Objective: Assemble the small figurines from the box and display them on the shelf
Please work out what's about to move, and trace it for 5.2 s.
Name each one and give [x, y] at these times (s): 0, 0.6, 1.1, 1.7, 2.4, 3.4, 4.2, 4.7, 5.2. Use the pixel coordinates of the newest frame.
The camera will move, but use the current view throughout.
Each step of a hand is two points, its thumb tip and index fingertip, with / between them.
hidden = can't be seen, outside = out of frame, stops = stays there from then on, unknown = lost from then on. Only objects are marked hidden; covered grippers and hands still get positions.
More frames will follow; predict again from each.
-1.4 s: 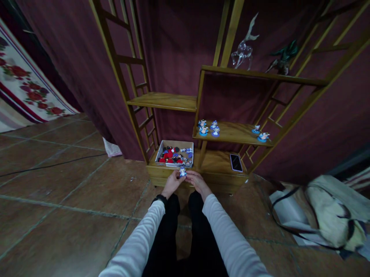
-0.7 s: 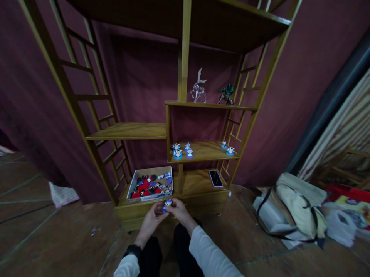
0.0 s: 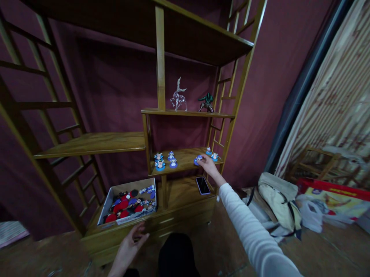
purple and white duck figurine on a round base: [198, 160] [201, 150] [200, 152] stops
round purple figurine base: hidden hidden hidden hidden hidden hidden [119, 204] [120, 204] [135, 201]
left hand: [149, 234]/[145, 225] [147, 234]/[146, 228] [147, 233]/[147, 228] [145, 235]/[145, 229] [142, 235]/[143, 229] [118, 200]/[118, 198] [119, 204]/[118, 201] [119, 204]/[117, 202] [133, 200]/[132, 198]
right hand: [197, 161]/[198, 157] [201, 153]/[201, 149] [201, 154]/[199, 151] [200, 154]/[198, 151] [198, 149]/[197, 145] unknown

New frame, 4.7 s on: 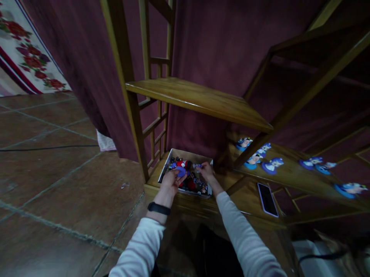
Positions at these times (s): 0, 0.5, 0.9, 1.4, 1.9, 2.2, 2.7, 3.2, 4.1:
purple and white duck figurine: [198, 167] [206, 175] [205, 174] [204, 174] [204, 176] [203, 180] [203, 179] [200, 179] [201, 177]
round purple figurine base: [182, 172] [197, 179] [198, 177] [198, 177] [198, 179] [198, 182] [198, 181] [195, 183] [198, 183]
left hand: [181, 172]/[179, 168] [196, 177]/[195, 175] [197, 174]/[196, 176] [199, 177]/[196, 177] [198, 177]/[195, 178] [197, 180]/[194, 181] [198, 180]/[195, 181] [196, 178]/[193, 180] [197, 181]/[195, 178]
right hand: [199, 168]/[200, 167] [207, 178]/[208, 175] [204, 176]/[207, 172] [204, 177]/[207, 173] [203, 179]/[206, 175] [202, 182]/[204, 178] [202, 182]/[205, 178] [199, 182]/[199, 176] [202, 182]/[203, 181]

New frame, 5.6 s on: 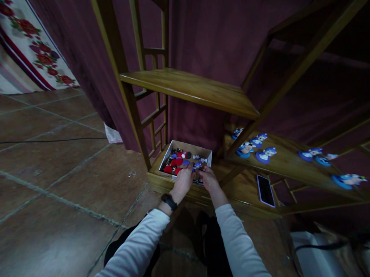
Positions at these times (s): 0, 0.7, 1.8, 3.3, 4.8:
purple and white duck figurine: [198, 165] [201, 170] [196, 201] [194, 207] [197, 205]
round purple figurine base: [194, 168] hidden [195, 207] [193, 214] [196, 214]
left hand: [196, 174]/[195, 164] [192, 176]/[198, 166] [199, 216]/[197, 207] [190, 212]/[189, 205] [192, 213]/[191, 204]
right hand: [196, 170]/[197, 166] [198, 174]/[200, 167] [199, 213]/[200, 206] stops

